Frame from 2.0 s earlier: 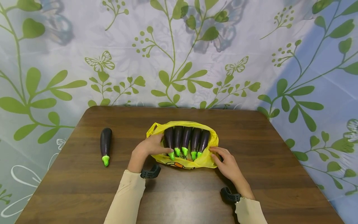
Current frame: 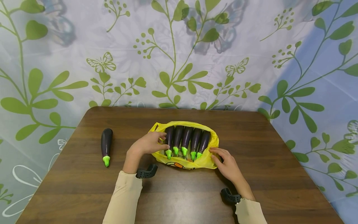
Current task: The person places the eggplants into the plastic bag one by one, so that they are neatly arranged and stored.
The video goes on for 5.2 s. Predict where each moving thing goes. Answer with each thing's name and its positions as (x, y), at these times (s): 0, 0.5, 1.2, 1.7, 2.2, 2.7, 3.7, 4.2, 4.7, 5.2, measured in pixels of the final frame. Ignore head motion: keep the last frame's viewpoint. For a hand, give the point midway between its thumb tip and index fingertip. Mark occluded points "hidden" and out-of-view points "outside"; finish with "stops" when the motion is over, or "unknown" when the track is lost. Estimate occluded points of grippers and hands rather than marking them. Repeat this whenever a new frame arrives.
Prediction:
left hand: (170, 142) (168, 141) (158, 138) (154, 135) (152, 134) (148, 132) (131, 129) (125, 129) (118, 130) (115, 129)

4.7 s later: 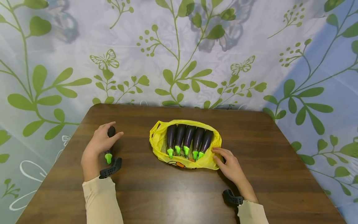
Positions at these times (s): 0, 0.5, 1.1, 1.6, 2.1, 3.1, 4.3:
dark purple eggplant with green stem: (110, 142) (110, 142) (110, 142) (111, 141) (115, 141) hidden (120, 141)

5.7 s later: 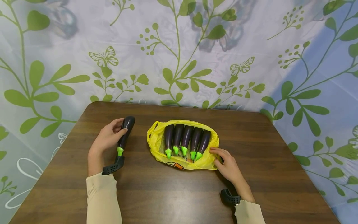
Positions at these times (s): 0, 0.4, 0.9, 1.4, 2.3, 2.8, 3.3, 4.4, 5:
dark purple eggplant with green stem: (125, 133) (128, 132) (129, 132) (132, 133) (137, 134) (140, 137) (142, 137) (145, 138) (146, 139)
left hand: (127, 124) (129, 123) (132, 123) (134, 124) (139, 127) (143, 129) (145, 130) (148, 133) (150, 134)

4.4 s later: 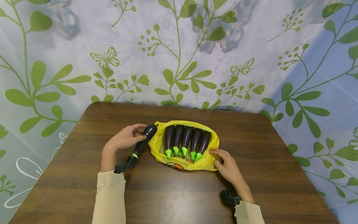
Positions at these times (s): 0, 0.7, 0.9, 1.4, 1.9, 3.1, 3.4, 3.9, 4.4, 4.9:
dark purple eggplant with green stem: (145, 139) (147, 139) (148, 140) (150, 141) (152, 142) (154, 143) (154, 143) (155, 144) (156, 146) (157, 147)
left hand: (148, 133) (150, 134) (152, 135) (153, 136) (155, 138) (156, 138) (157, 139) (157, 139) stops

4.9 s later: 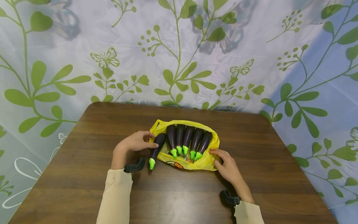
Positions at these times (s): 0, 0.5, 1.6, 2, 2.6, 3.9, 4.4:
left hand: (159, 142) (159, 142) (158, 148) (159, 148) (160, 148) (160, 155) (159, 155)

